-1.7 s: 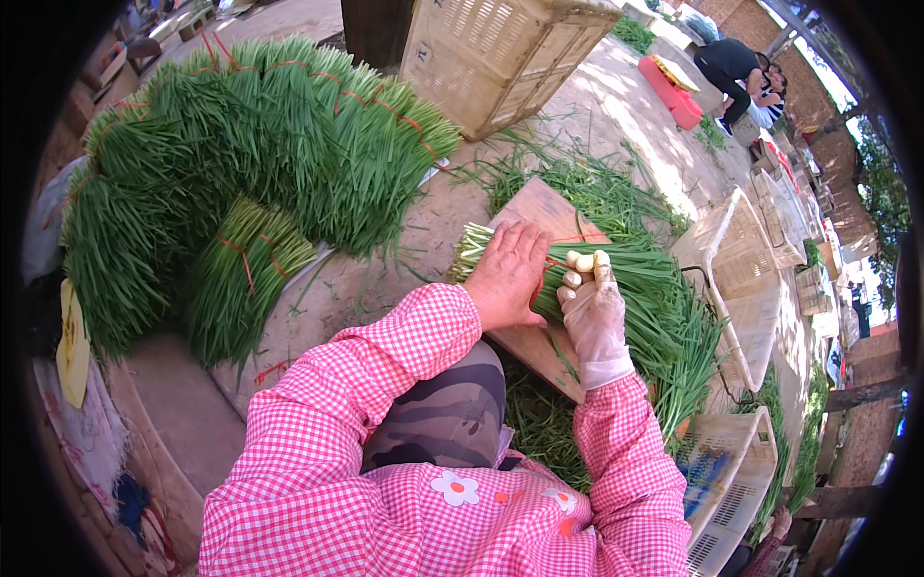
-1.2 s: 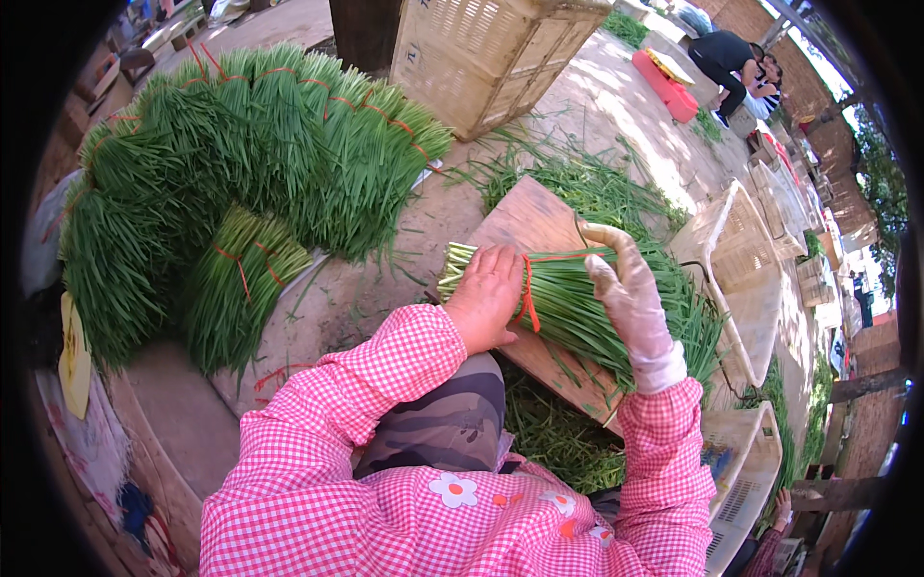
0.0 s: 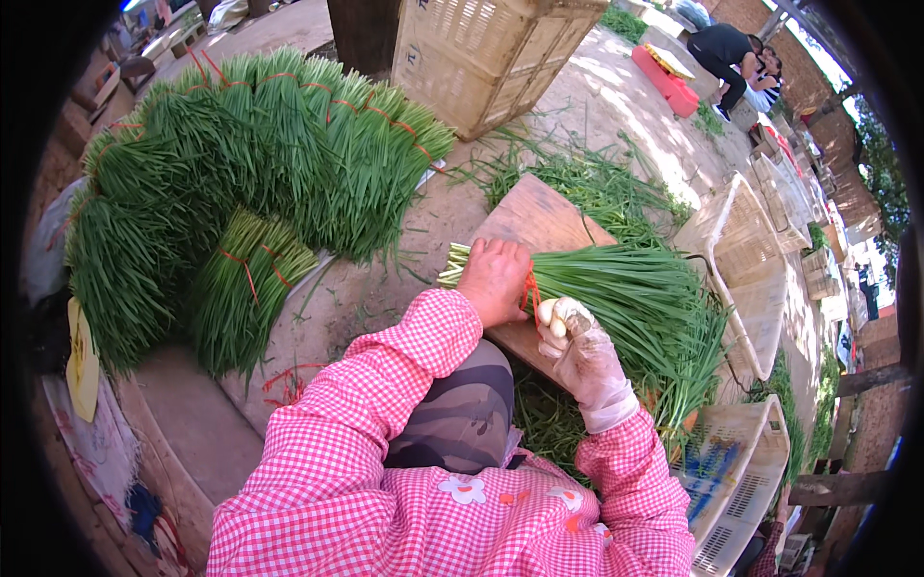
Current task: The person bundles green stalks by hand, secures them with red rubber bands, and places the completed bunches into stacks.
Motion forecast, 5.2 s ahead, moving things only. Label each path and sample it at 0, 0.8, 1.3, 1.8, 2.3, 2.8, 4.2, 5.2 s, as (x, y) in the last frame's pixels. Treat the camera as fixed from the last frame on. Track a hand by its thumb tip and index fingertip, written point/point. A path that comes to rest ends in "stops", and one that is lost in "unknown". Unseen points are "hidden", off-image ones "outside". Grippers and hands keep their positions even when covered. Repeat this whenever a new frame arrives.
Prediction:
bundle of green chives with red tie: (585, 286) (587, 271) (580, 378) (592, 400) (591, 399) (586, 377) (576, 378) (445, 228)
left hand: (524, 307)/(521, 258) (474, 300)/(431, 212) (573, 416)/(581, 320) (567, 443)/(586, 358) (569, 437)/(581, 357) (577, 415)/(579, 340) (575, 403)/(569, 325) (329, 191)/(349, 177)
right hand: (571, 310)/(555, 317) (585, 312)/(616, 246) (626, 456)/(674, 351) (692, 451)/(700, 347) (755, 378)/(752, 378) (626, 401)/(651, 381) (710, 349)/(707, 330) (663, 470)/(671, 448)

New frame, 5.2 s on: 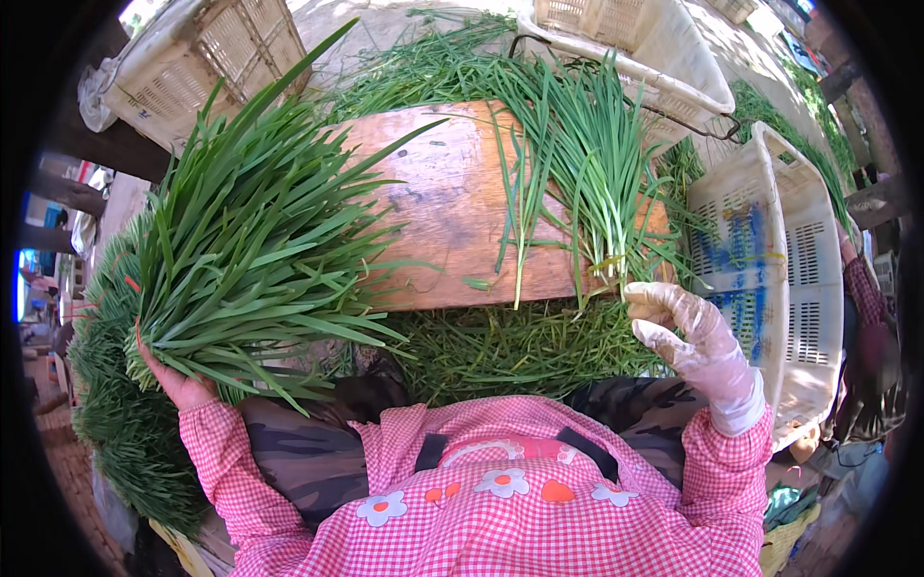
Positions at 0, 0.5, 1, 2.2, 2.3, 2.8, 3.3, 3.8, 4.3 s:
bundle of green chives with red tie: (245, 260) (256, 254) hidden (294, 235) (295, 230) (281, 228) (283, 226) (266, 226) (269, 227)
right hand: (640, 331)/(635, 290) (605, 338)/(597, 304) (358, 315)/(379, 292) (491, 235)/(467, 240) (519, 186)/(496, 187) (361, 366)/(372, 360) (425, 286)/(432, 256) (382, 530)/(377, 510) (344, 370)/(358, 367)

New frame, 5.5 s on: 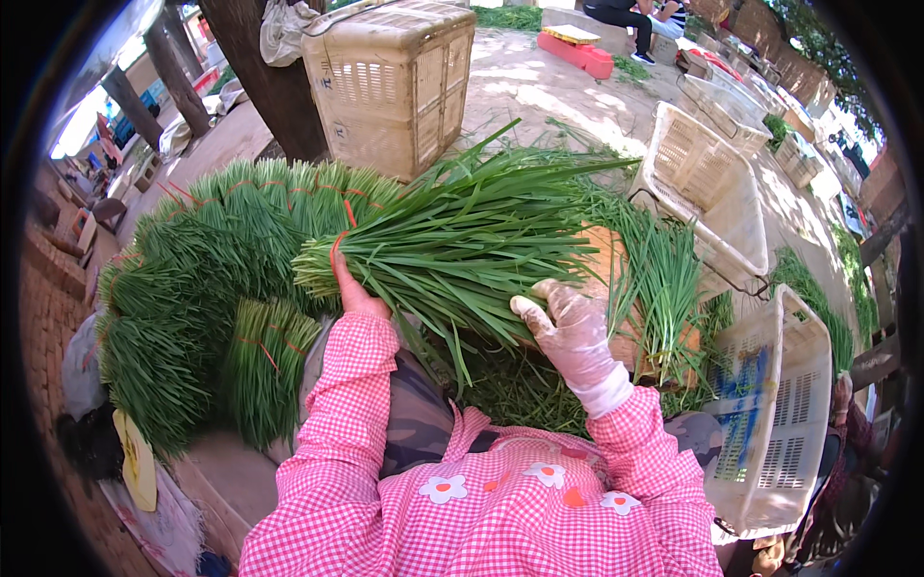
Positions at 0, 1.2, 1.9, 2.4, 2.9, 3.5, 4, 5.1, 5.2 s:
bundle of green chives with red tie: hidden (428, 241) (423, 238) (426, 236) (412, 250) (448, 256) (430, 259) (400, 240) (383, 239)
right hand: (520, 308)/(536, 298) (489, 390)/(486, 372) (489, 438)/(474, 422) (434, 347)/(442, 338) (590, 289)/(588, 285) (678, 230)/(666, 224) (553, 263)/(554, 263) (601, 307)/(591, 309) (566, 356)/(562, 339)

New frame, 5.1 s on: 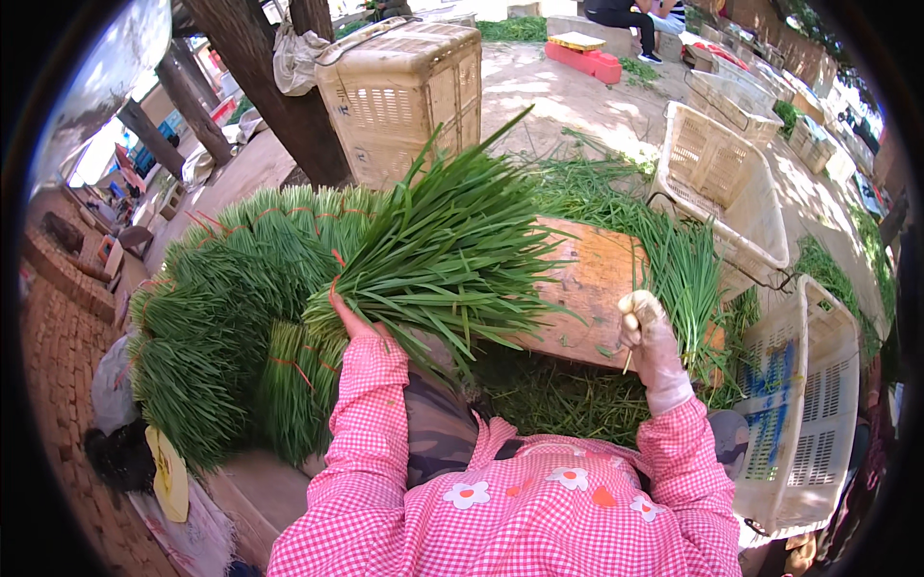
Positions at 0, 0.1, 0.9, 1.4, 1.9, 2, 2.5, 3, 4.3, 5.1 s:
bundle of green chives with red tie: (426, 260) (410, 259) (380, 244) (411, 226) (525, 294) (522, 280) (558, 245) (550, 300) (570, 353) (570, 361)
left hand: (334, 284)/(355, 265) (320, 281)/(337, 260) (292, 242)/(312, 219) (309, 222)/(331, 191) (502, 311)/(502, 289) (530, 346)/(556, 344) (507, 327)/(480, 269) (524, 324)/(517, 301) (540, 373)/(539, 349) (542, 383)/(540, 358)
right hand: (621, 312)/(611, 315) (589, 362)/(585, 346) (560, 419)/(560, 415) (550, 343)/(554, 345) (592, 253)/(510, 283) (592, 262)/(535, 268) (576, 323)/(571, 285) (593, 315)/(597, 291) (700, 330)/(716, 285) (650, 316)/(653, 308)

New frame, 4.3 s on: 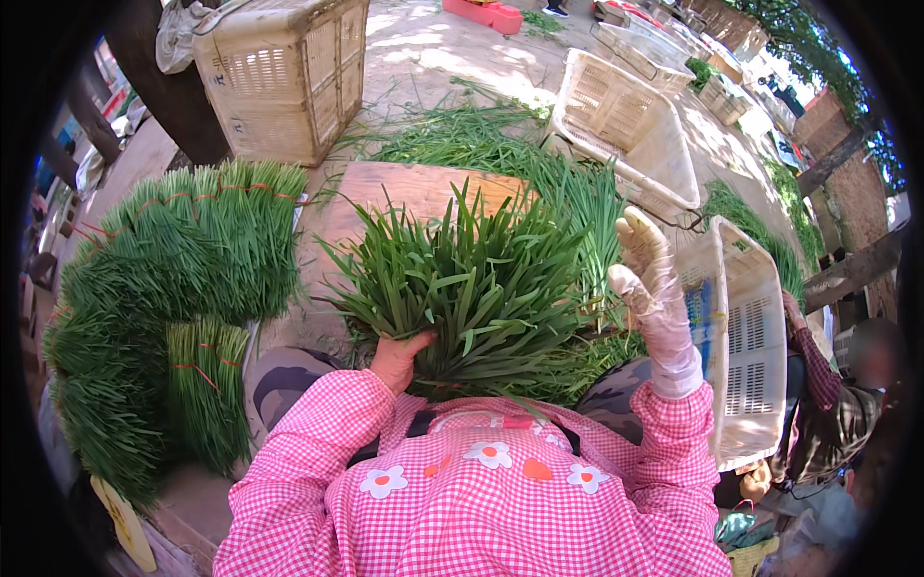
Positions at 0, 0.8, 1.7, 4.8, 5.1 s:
bundle of green chives with red tie: (462, 310) (463, 320) (461, 312) (201, 137) (132, 194)
left hand: (433, 337)/(427, 311) (437, 347)/(430, 319) (436, 341)/(429, 314) (222, 255)/(166, 247) (143, 234)/(122, 247)
right hand: (607, 276)/(622, 225) (545, 264)/(549, 255) (610, 258)/(599, 261) (147, 205)/(201, 95) (328, 243)/(331, 207)

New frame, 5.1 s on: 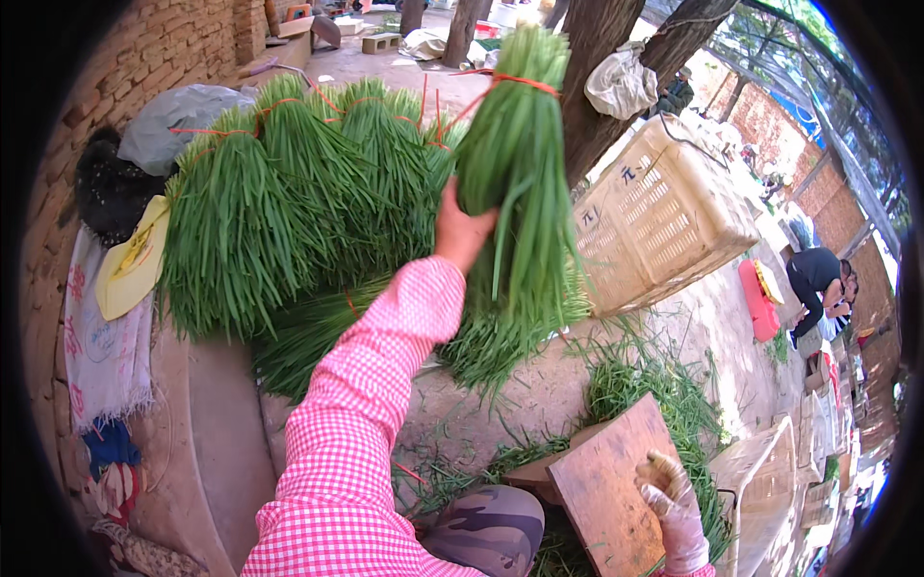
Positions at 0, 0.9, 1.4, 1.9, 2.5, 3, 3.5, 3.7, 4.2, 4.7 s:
bundle of green chives with red tie: (517, 166) (473, 217) (473, 217) (473, 217) (473, 217) (473, 217) (473, 217) (473, 217) (473, 217) hidden
left hand: (493, 214)/(458, 182) (434, 332)/(434, 328) (481, 274)/(478, 278) (438, 290)/(444, 298) (447, 265)/(444, 270) (432, 256)/(426, 259) (474, 325)/(473, 326) (481, 291)/(482, 294) (370, 423)/(366, 425) (364, 531)/(365, 514)
right hand: (644, 492)/(654, 456) (602, 506)/(606, 493) (596, 484)/(600, 473) (594, 483)/(598, 474) (594, 485)/(598, 475) (595, 484)/(598, 474) (595, 483)/(598, 473) (595, 483)/(598, 473) (604, 479)/(605, 467) (608, 474)/(609, 463)

